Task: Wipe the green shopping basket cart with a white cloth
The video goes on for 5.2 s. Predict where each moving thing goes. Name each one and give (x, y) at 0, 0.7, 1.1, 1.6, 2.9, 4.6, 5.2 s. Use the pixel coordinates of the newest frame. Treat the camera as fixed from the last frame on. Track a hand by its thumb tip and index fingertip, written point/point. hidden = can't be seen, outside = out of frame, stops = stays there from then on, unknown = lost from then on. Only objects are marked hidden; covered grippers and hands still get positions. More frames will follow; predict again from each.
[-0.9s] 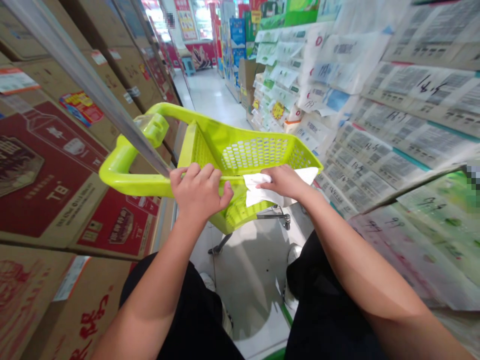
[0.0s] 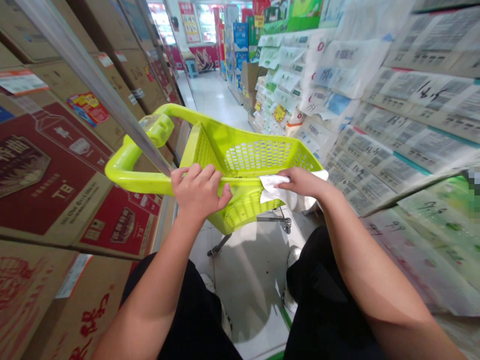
green shopping cart: (228, 165) (230, 161) (223, 165) (227, 165) (231, 162) (220, 155) (234, 152)
white cloth: (287, 190) (265, 186) (278, 186) (254, 193) (239, 220) (237, 211) (244, 199)
left hand: (229, 183)/(218, 186) (243, 191)/(235, 187) (227, 186)/(218, 185) (229, 184)/(220, 185) (203, 158)/(179, 141) (200, 168)/(191, 151) (221, 178)/(218, 157)
right hand: (274, 187)/(273, 183) (233, 183)/(243, 180) (266, 185)/(280, 180) (238, 182)/(246, 184) (235, 235)/(248, 225) (217, 226)/(218, 218) (235, 201)/(244, 196)

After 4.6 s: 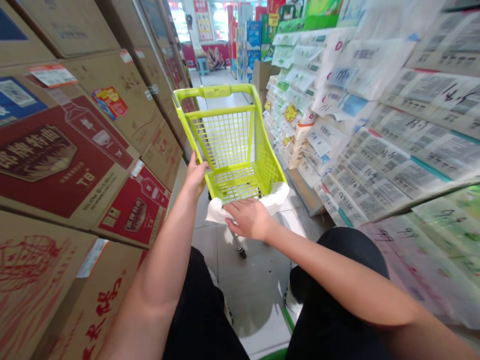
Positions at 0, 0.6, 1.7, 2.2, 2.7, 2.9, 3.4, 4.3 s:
green shopping cart: (231, 152) (245, 150) (245, 151) (245, 151) (249, 150) (251, 150) (244, 153) (241, 153)
white cloth: (246, 207) (253, 196) (254, 196) (250, 198) (260, 198) (260, 200) (253, 199) (250, 200)
left hand: (211, 163)/(203, 146) (231, 174)/(229, 154) (228, 173)/(225, 157) (224, 177)/(223, 155) unknown
right hand: (227, 220)/(227, 213) (244, 198)/(253, 194) (245, 199)/(255, 196) (241, 200)/(247, 197) (239, 202)/(246, 201) (236, 201)/(242, 200) (250, 199)/(257, 198) (249, 200)/(252, 200)

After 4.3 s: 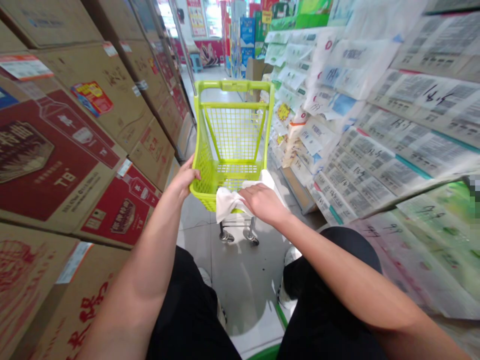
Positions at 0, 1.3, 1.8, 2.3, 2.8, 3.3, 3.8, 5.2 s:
green shopping cart: (233, 152) (253, 160) (251, 158) (251, 162) (248, 161) (251, 160) (267, 162) (277, 158)
white cloth: (241, 199) (243, 223) (247, 210) (259, 211) (247, 208) (237, 199) (253, 192) (284, 182)
left hand: (202, 176)/(204, 153) (253, 198)/(254, 204) (245, 209)/(251, 194) (255, 226)/(246, 219) (237, 217)/(232, 211) (217, 207)/(211, 204) (227, 204)/(219, 196) (211, 175)/(226, 166)
right hand: (240, 200)/(243, 199) (262, 203)/(269, 195) (274, 178)/(281, 183) (269, 184)/(268, 176) (238, 202)/(250, 201) (220, 200)/(230, 191) (221, 197)/(229, 193) (235, 192)/(246, 185)

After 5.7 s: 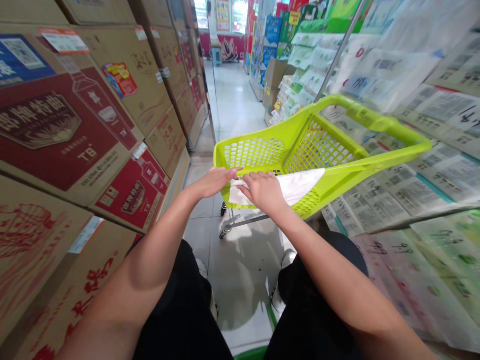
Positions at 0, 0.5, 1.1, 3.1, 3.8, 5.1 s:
green shopping cart: (297, 160) (293, 156) (290, 156) (282, 160) (281, 159) (275, 158)
white cloth: (283, 187) (331, 174) (302, 180) (345, 162) (304, 175) (282, 180)
left hand: (235, 169)/(243, 172) (240, 189)/(233, 182) (236, 191)/(226, 187) (232, 190)/(223, 189) (225, 189)/(215, 189) (247, 174)/(244, 175)
right hand: (239, 187)/(245, 181) (287, 168)/(294, 177) (271, 172)/(272, 180) (319, 157)/(319, 163) (286, 168)/(290, 172) (316, 172)/(317, 180)

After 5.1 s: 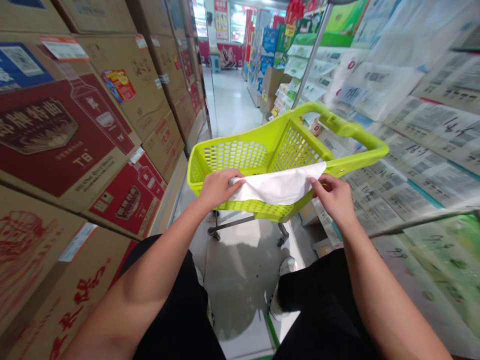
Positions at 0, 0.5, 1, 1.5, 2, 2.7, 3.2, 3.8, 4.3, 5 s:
white cloth: (279, 186) (283, 186) (274, 186) (296, 180) (295, 181) (292, 183) (311, 176) (319, 173) (314, 174) (332, 169)
left hand: (245, 180)/(242, 180) (247, 179)/(242, 181) (252, 186)/(249, 178) (250, 183)/(237, 176) (243, 177)/(234, 185) (240, 174)/(231, 183) (236, 172)/(228, 180) (231, 171)/(223, 180) stops
right hand: (311, 178)/(312, 186) (321, 165)/(327, 163) (297, 168)/(296, 149) (267, 175)/(272, 180) (260, 185)/(266, 179) (260, 184)/(261, 177) (277, 176)/(281, 174) (292, 171)/(294, 171) (289, 171)/(292, 172) (312, 165)/(311, 167)

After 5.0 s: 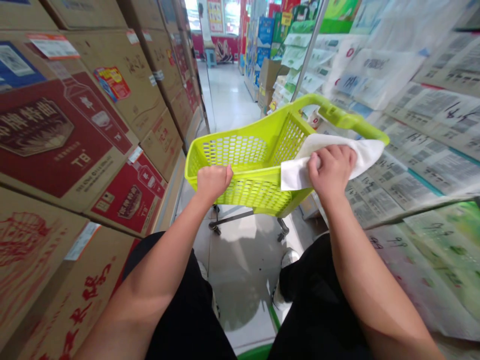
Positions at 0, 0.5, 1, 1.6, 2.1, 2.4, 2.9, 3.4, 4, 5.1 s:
green shopping cart: (270, 158) (268, 161) (264, 160) (242, 158) (231, 152) (227, 149) (223, 157) (219, 157) (198, 156) (221, 159)
white cloth: (330, 161) (350, 140) (325, 157) (272, 193) (241, 195) (243, 196) (261, 190) (261, 198) (285, 161) (270, 149)
left hand: (229, 167)/(222, 176) (232, 169)/(224, 177) (221, 166)/(215, 175) (244, 175)/(250, 157) (229, 185)/(240, 176) (222, 184)/(234, 160) (224, 170)/(228, 176) (196, 170)/(207, 179) (247, 185)/(237, 149) (160, 158)/(178, 166)
right hand: (310, 158)/(310, 160) (348, 145)/(358, 137) unknown

